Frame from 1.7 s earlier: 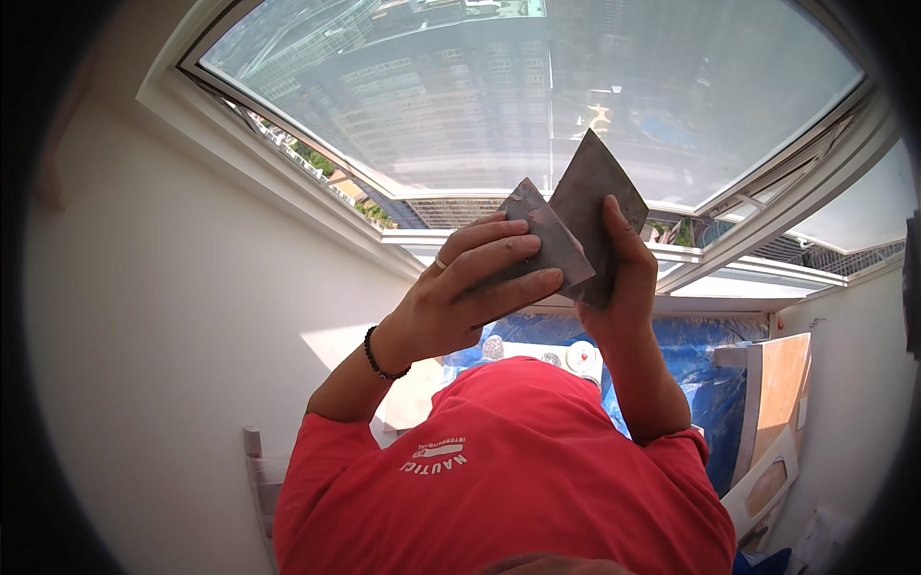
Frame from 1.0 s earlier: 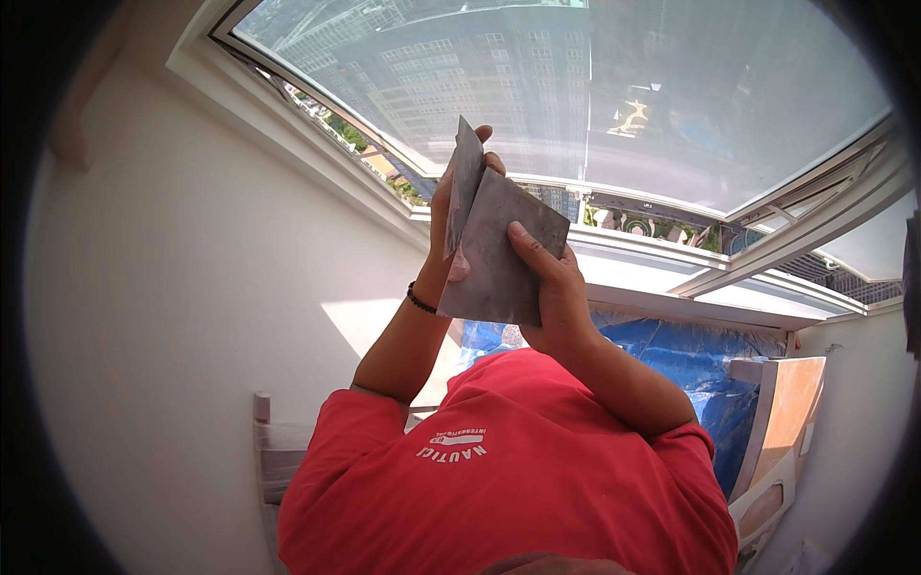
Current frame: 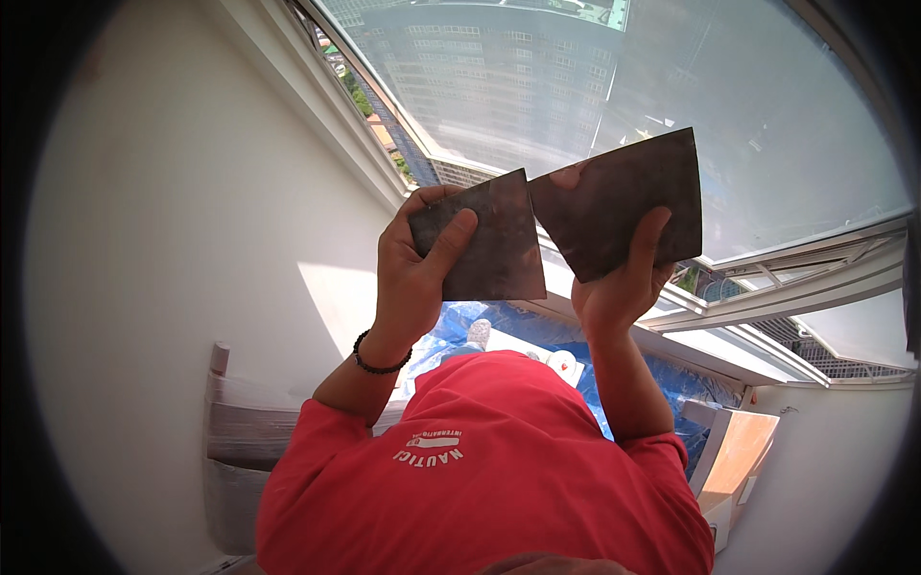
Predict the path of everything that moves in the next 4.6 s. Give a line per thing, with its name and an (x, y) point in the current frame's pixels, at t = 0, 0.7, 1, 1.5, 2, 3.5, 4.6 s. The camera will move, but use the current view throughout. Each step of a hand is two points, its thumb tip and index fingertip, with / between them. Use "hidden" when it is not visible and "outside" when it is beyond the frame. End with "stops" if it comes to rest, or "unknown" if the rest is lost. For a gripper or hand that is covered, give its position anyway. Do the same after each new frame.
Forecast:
smaller metal putty scraper: (485, 241) (155, 141) (139, 75) hidden hidden hidden (143, 52)
larger metal putty scraper: (622, 201) (588, 206) (619, 182) (649, 179) (634, 176) (628, 184) (627, 188)
left hand: (462, 214)/(455, 195) (149, 151)/(141, 142) (127, 78)/(119, 89) (115, 49)/(102, 66) (107, 65)/(100, 72) (121, 46)/(100, 71) (137, 53)/(122, 62)
right hand: (653, 212)/(646, 188) (602, 180)/(607, 183) (630, 153)/(638, 159) (651, 150)/(670, 164) (639, 149)/(659, 161) (632, 160)/(646, 172) (629, 164)/(641, 171)

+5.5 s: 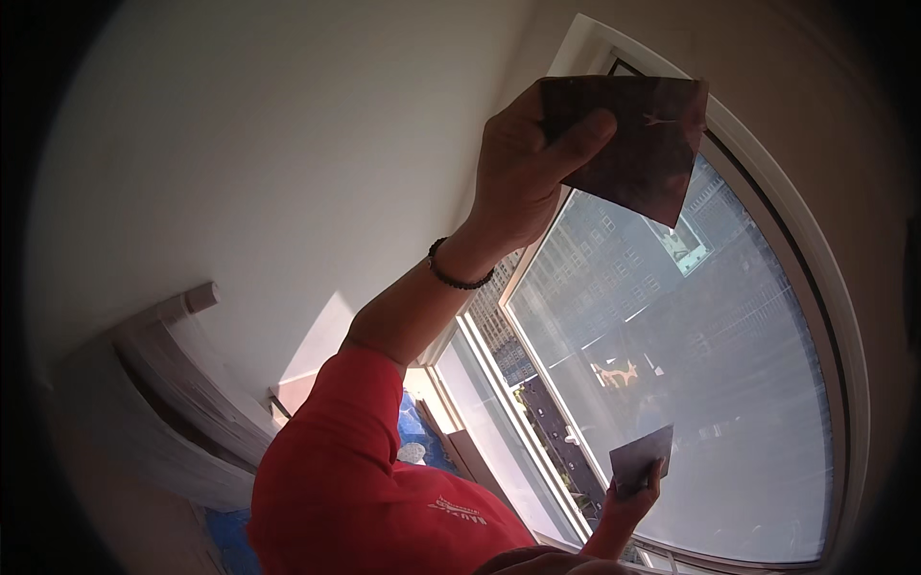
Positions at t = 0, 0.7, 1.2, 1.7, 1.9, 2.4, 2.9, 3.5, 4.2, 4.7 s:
smaller metal putty scraper: (633, 141) (593, 396) (581, 407) (461, 93) outside hidden hidden hidden hidden hidden
larger metal putty scraper: (642, 460) (648, 431) (670, 421) (662, 419) (673, 445) (691, 490) (683, 481) (676, 485) stops
left hand: (583, 80)/(599, 56) (559, 404)/(606, 416) (571, 396)/(579, 380) (453, 103)/(440, 90) outside outside outside outside outside outside
right hand: (659, 469)/(654, 456) (666, 429)/(654, 415) (695, 435)/(689, 412) (690, 415)/(689, 418) (698, 440)/(697, 439) (707, 490)/(705, 494) (702, 478)/(704, 480) (698, 480)/(694, 483) (696, 474)/(690, 478) (696, 473)/(688, 475)

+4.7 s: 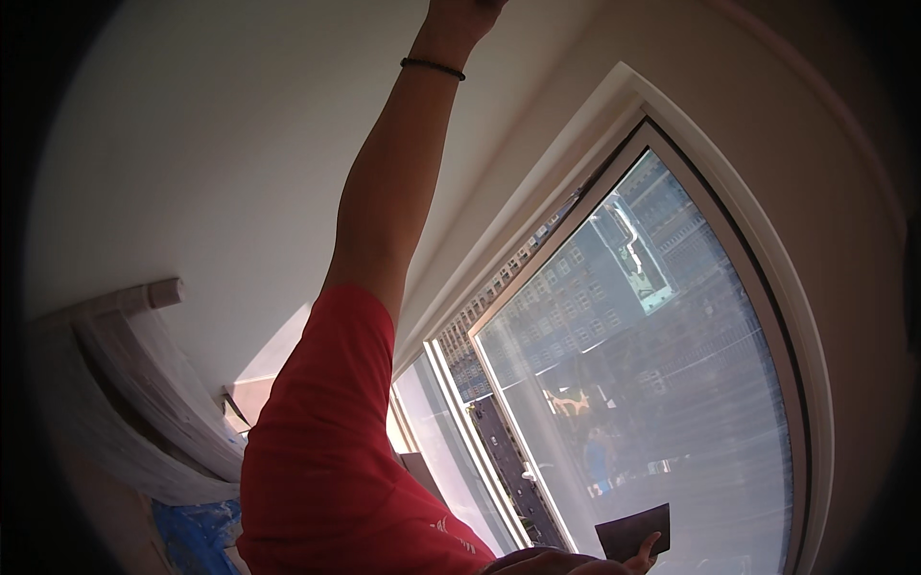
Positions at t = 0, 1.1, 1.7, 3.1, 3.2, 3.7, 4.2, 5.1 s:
smaller metal putty scraper: hidden (563, 473) outside outside outside outside (598, 441) outside
larger metal putty scraper: (635, 535) (642, 485) (615, 500) (628, 482) (630, 485) (632, 478) (583, 455) (655, 446)
left hand: outside (557, 458)/(570, 437) outside outside outside outside (553, 450)/(608, 440) outside
right hand: (660, 529)/(650, 529) (663, 498)/(660, 479) (640, 502)/(630, 497) (655, 484)/(643, 477) (655, 487)/(643, 481) (664, 483)/(651, 474) (612, 457)/(591, 440) (686, 454)/(674, 428)

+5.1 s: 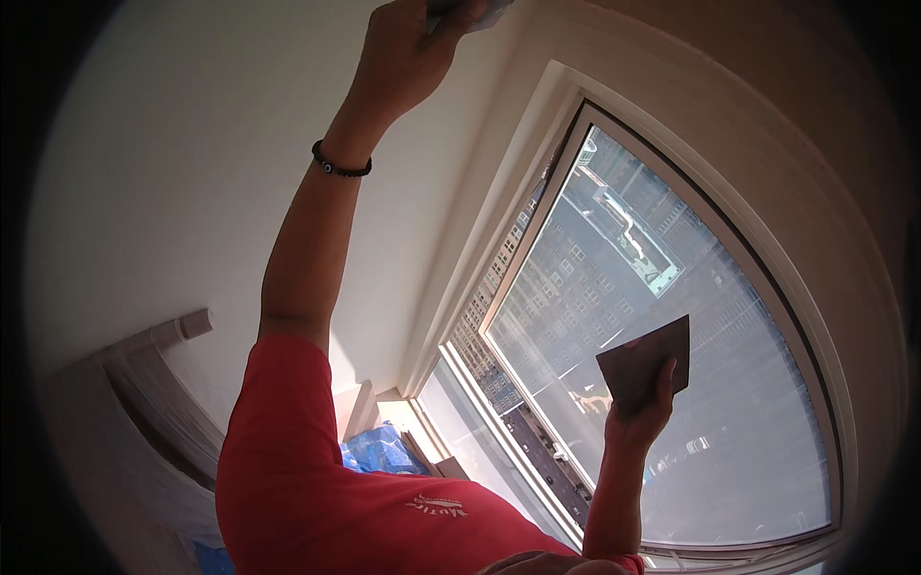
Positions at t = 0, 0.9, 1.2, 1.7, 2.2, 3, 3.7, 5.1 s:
smaller metal putty scraper: (472, 11) outside hidden hidden hidden outside outside hidden
larger metal putty scraper: (646, 364) (627, 355) (637, 366) (640, 367) (641, 368) (647, 374) (647, 383) (642, 374)
left hand: (470, 18)/outside outside outside outside outside outside outside outside
right hand: (675, 364)/(660, 345) (645, 349)/(648, 348) (658, 360)/(659, 368) (663, 362)/(662, 370) (664, 363)/(662, 370) (672, 367)/(668, 375) (671, 378)/(668, 382) (668, 372)/(662, 376)

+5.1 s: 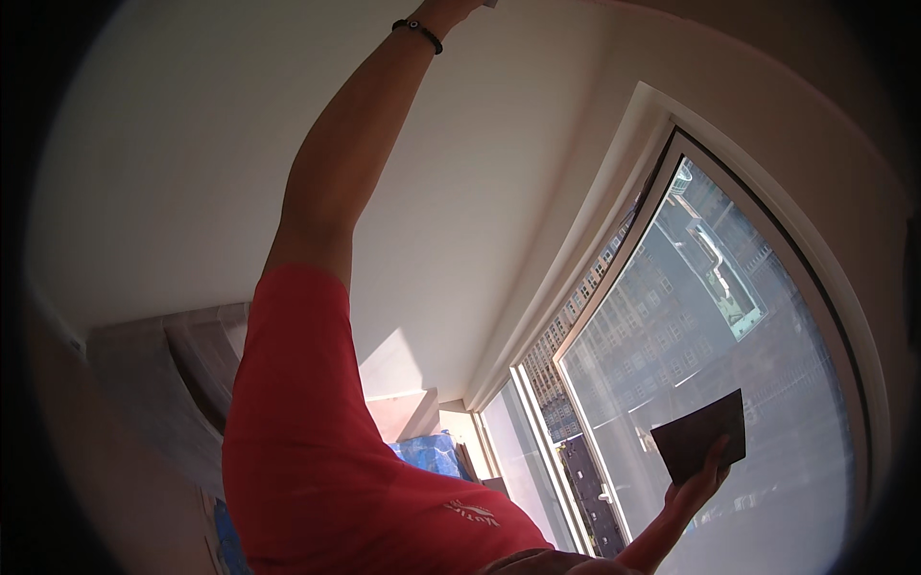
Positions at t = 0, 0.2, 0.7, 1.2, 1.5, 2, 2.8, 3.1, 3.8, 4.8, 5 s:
smaller metal putty scraper: hidden hidden outside (639, 480) (643, 484) (647, 549) (645, 564) outside outside (651, 440) outside
larger metal putty scraper: (701, 436) (701, 440) (696, 433) (670, 443) (670, 506) (717, 562) outside outside outside outside outside
left hand: outside outside outside (597, 500)/(635, 514) (607, 489)/(646, 514) (656, 535)/(668, 510) (623, 567)/(646, 529) outside/(646, 546) outside/(636, 573) (639, 469)/(643, 377) outside
right hand: (726, 439)/(721, 440) (726, 442)/(719, 445) (719, 437)/(713, 431) (670, 455)/(653, 441) (695, 503)/(687, 483) outside/(738, 556) outside outside outside outside/(660, 571) outside/(669, 572)

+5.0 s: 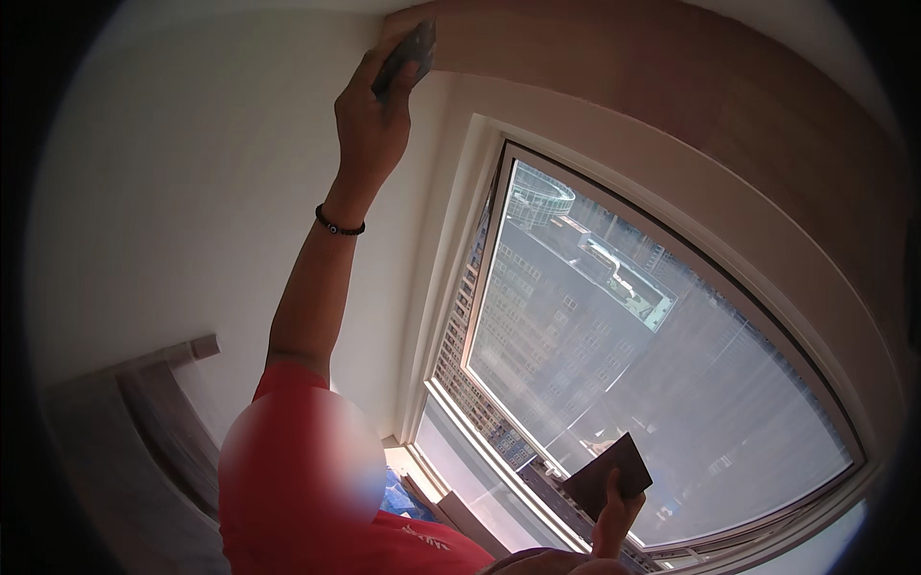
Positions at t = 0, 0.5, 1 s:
smaller metal putty scraper: (407, 59) (437, 20) (404, 31)
left hand: (411, 68)/(406, 43) (443, 12)/outside (409, 22)/(421, 11)
right hand: (615, 471)/(616, 467) (625, 465)/(635, 465) (630, 463)/(644, 468)

